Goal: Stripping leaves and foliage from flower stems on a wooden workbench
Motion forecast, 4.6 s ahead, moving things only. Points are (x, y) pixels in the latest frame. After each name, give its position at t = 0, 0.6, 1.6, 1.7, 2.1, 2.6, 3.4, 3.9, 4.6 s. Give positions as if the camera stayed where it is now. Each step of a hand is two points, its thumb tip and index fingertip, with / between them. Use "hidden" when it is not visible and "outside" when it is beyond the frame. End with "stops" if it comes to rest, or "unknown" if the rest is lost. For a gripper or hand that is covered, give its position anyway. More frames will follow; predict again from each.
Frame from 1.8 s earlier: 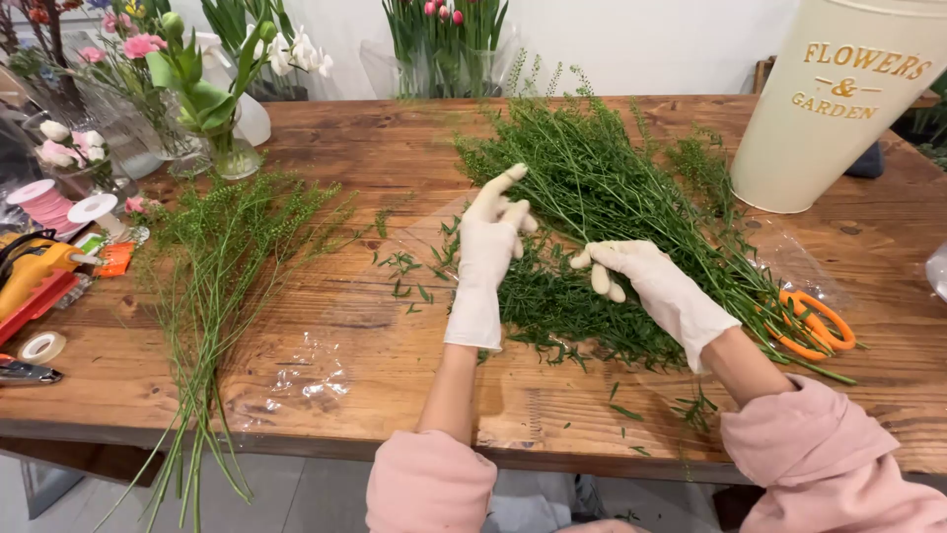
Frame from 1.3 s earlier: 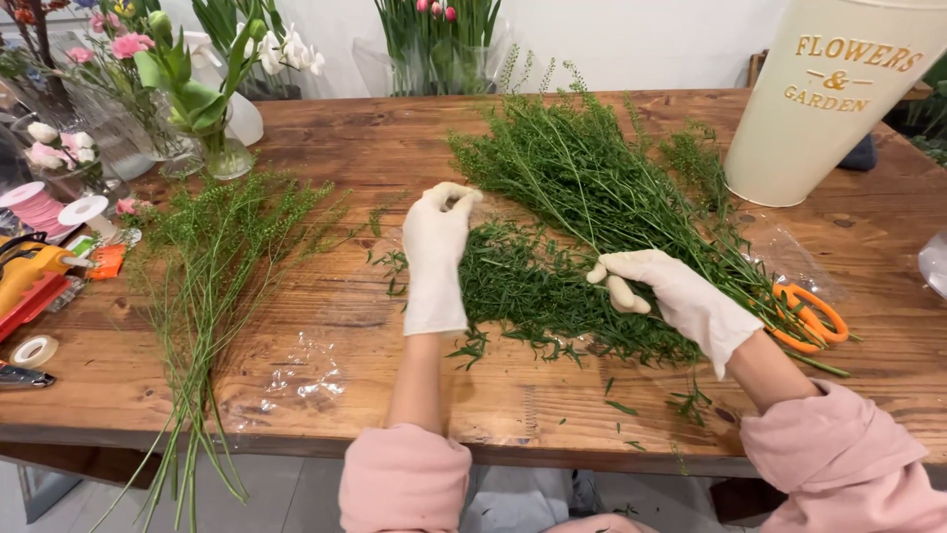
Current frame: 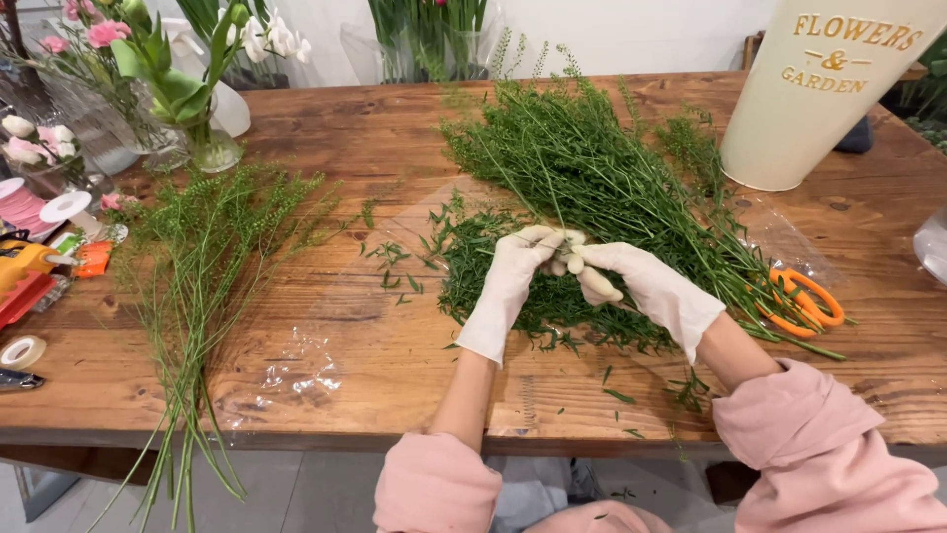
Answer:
thin green flower stem: (562, 225) (548, 217) (513, 193) (549, 205) (582, 215) (583, 237) (546, 251) (601, 254) (165, 298)
left hand: (564, 236)/(571, 236) (555, 209)/(557, 213) (477, 160)/(499, 165) (510, 155)/(527, 155) (563, 197)/(577, 173) (569, 239)/(583, 250) (543, 251)/(546, 242) (534, 268)/(525, 262) (189, 336)/(218, 325)
right hand: (577, 250)/(572, 270) (551, 229)/(546, 249) (564, 268)/(570, 203) (584, 251)/(569, 242) (627, 283)/(601, 286) (637, 328)/(620, 315) (637, 355)/(612, 348) (647, 318)/(627, 305) (655, 341)/(641, 346)

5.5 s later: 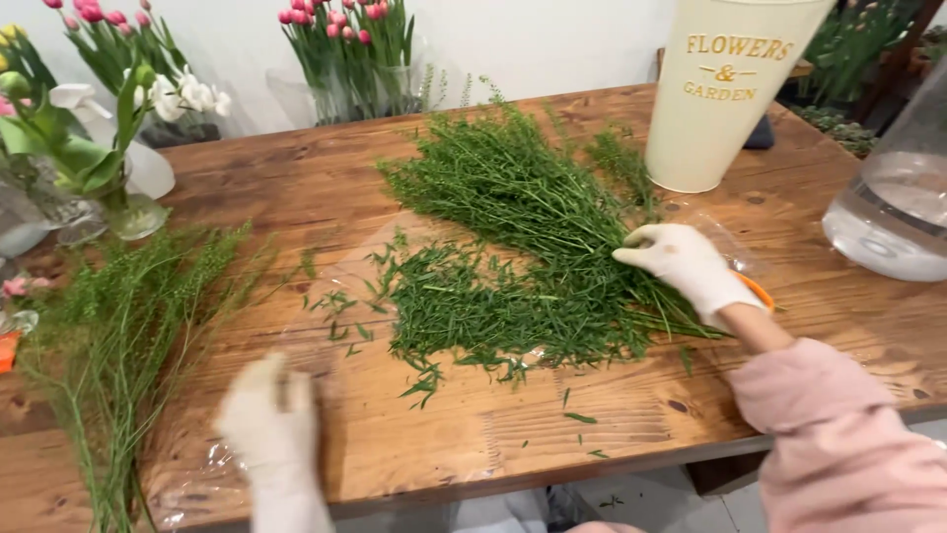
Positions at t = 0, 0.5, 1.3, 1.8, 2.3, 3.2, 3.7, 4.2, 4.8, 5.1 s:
long branching green flower stem: (599, 230) (682, 163) (499, 257) (461, 263) (459, 266) (515, 269) (488, 276) (452, 281) (449, 278) (454, 272)
left hand: (295, 374)/(284, 354) (349, 384)/(322, 358) (477, 234)/(475, 233) (435, 239)/(437, 247) (385, 229)/(399, 226) (399, 221)/(420, 199) (358, 231)/(379, 215) (372, 225)/(389, 221) (365, 233)/(379, 210) (374, 229)/(391, 213)
right hand: (613, 254)/(623, 249) (693, 193)/(682, 190) (532, 296)/(527, 282) (489, 282)/(486, 307) (571, 306)/(588, 341) (588, 317)/(581, 323) (569, 299)/(582, 267) (378, 254)/(396, 278) (409, 252)/(394, 256) (372, 241)/(379, 248)

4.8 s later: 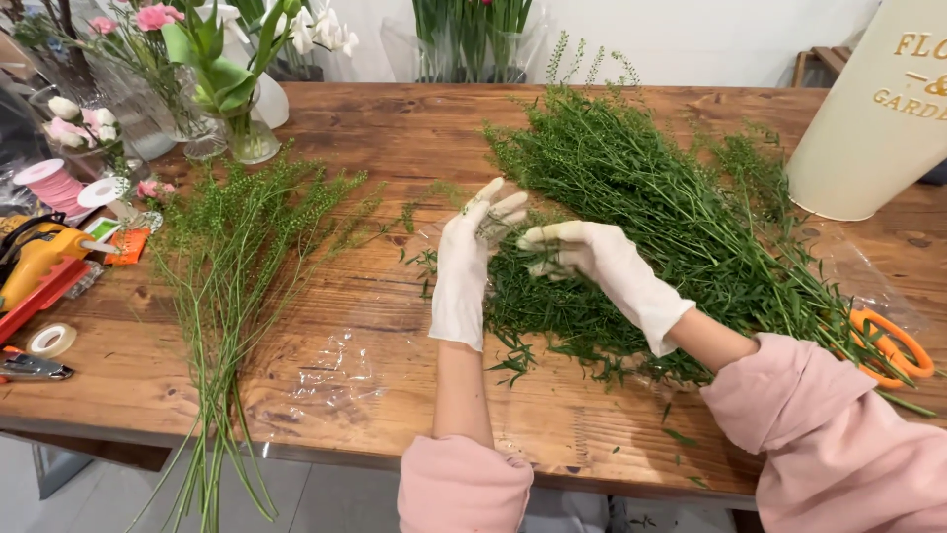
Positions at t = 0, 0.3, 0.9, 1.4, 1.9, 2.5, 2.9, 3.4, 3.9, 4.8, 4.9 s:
long branching green flower stem: (570, 264) (573, 259) (562, 255) (573, 252) (585, 262) (589, 266) (695, 238) (698, 267) (656, 289) (630, 263) (622, 262)
left hand: (490, 200)/(505, 179) (503, 198)/(520, 185) (461, 184)/(492, 176) (513, 205)/(530, 177) (536, 196)/(576, 188) (470, 186)/(507, 183) (532, 195)/(554, 201) (639, 231)/(623, 213) (570, 177)/(574, 155) (598, 175)/(608, 186) (580, 166)/(596, 181)
right hand: (541, 229)/(518, 230) (495, 210)/(494, 219) (541, 209)/(518, 250) (523, 192)/(513, 244) (547, 197)/(544, 252) (586, 269)/(598, 294) (716, 229)/(684, 235) (677, 276)/(653, 267) (662, 307)/(667, 289) (575, 220)/(560, 239) (583, 239)/(563, 262)

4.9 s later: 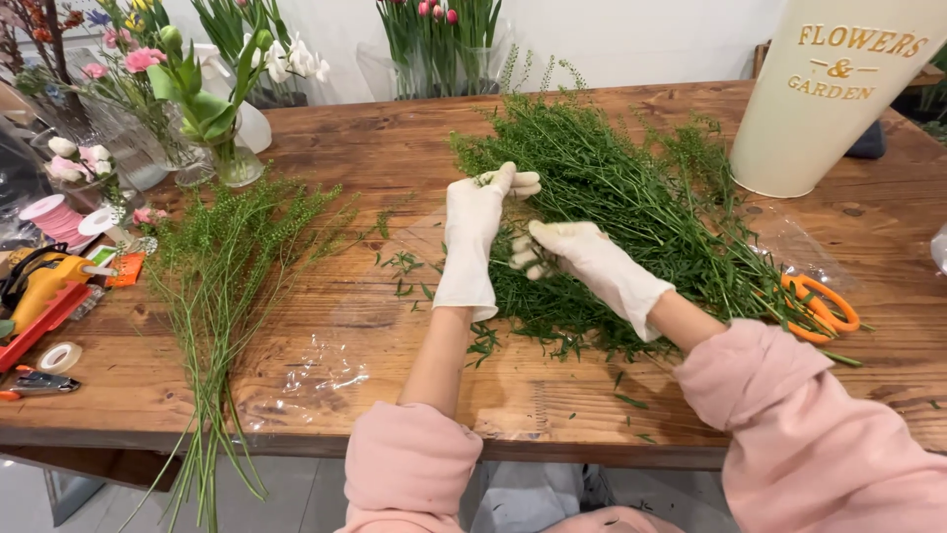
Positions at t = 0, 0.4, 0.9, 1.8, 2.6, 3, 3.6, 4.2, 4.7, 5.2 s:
long branching green flower stem: (562, 244) (577, 249) (563, 248) (572, 260) (632, 254) (631, 263) (609, 258) (588, 242) (590, 229) (600, 231)
left hand: (519, 161)/(536, 173) (530, 193)/(526, 192) (550, 223)/(545, 223) (530, 204)/(527, 206) (557, 240)/(565, 232) (594, 206)/(574, 179) (580, 175)/(578, 139) (538, 133)/(569, 126) (596, 170)/(590, 166) (523, 144)/(543, 140)
right hand: (522, 225)/(510, 247) (544, 214)/(535, 225) (538, 217)/(542, 262) (565, 263)/(565, 297) (650, 245)/(633, 271) (652, 269)/(636, 272) (606, 281)/(600, 260) (579, 238)/(584, 201) (559, 190)/(551, 203) (605, 213)/(585, 219)

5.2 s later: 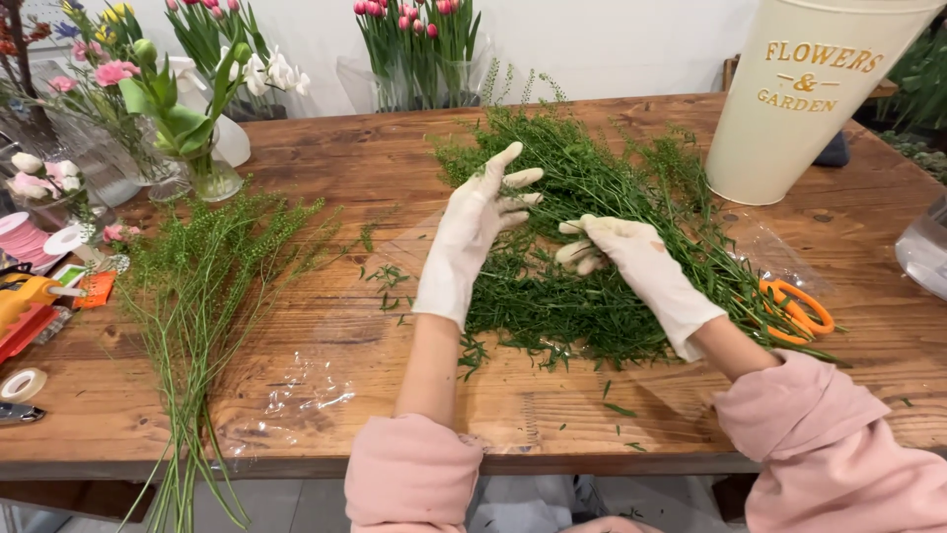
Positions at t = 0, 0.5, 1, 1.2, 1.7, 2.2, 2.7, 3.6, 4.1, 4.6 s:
long branching green flower stem: (577, 237) (559, 237) (567, 234) (565, 242) (557, 247) (564, 251) (563, 253) (596, 257) (600, 259) (602, 263)
left hand: (500, 154)/(520, 149) (504, 164)/(517, 157) (522, 167)/(524, 168) (494, 161)/(513, 160) (490, 155)/(504, 152) (529, 185)/(529, 174) (511, 175)/(479, 161) (559, 183)/(568, 186) (497, 164)/(531, 195) (576, 215)/(577, 214)
right hand: (581, 220)/(563, 226) (602, 206)/(557, 204) (530, 203)/(522, 214) (544, 222)/(540, 237) (601, 169)/(549, 212) (557, 239)/(558, 258) (558, 252)/(568, 272) (593, 257)/(593, 268) (600, 262)/(601, 274) (604, 267)/(605, 273)

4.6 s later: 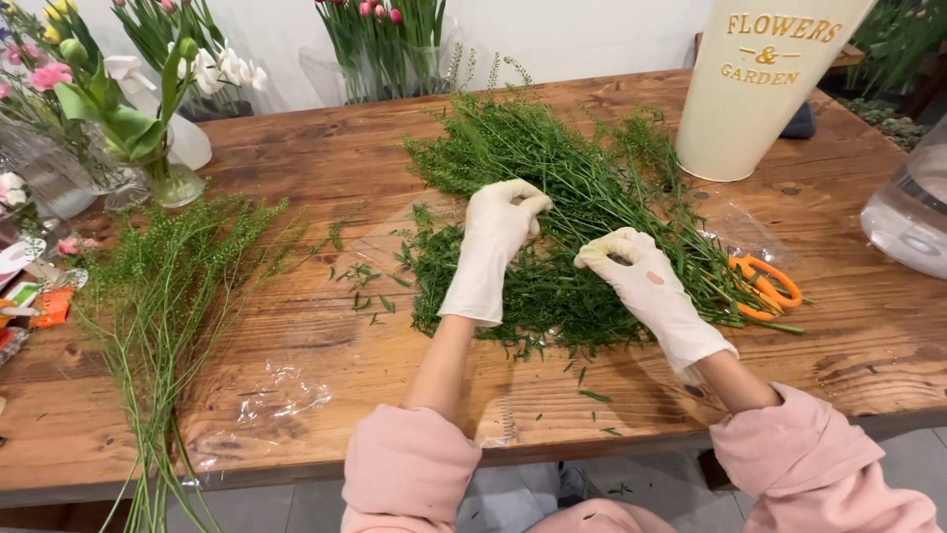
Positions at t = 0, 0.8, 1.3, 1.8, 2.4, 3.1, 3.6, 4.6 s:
long branching green flower stem: (577, 252) (635, 244) (595, 276) (590, 290) (601, 270) (603, 280) (591, 286) (606, 298)
left hand: (548, 203)/(550, 202) (410, 137)/(423, 136) (582, 241)/(569, 255) (611, 266)/(581, 280) (591, 256)/(592, 263) (599, 252)/(594, 257) (596, 276)/(591, 291) (449, 199)/(450, 218)
right hand: (579, 256)/(581, 261) (638, 264)/(638, 242) (602, 296)/(592, 293) (588, 305)/(586, 290) (601, 301)/(611, 271) (602, 300)/(604, 286) (588, 307)/(591, 298) (614, 317)/(603, 329)

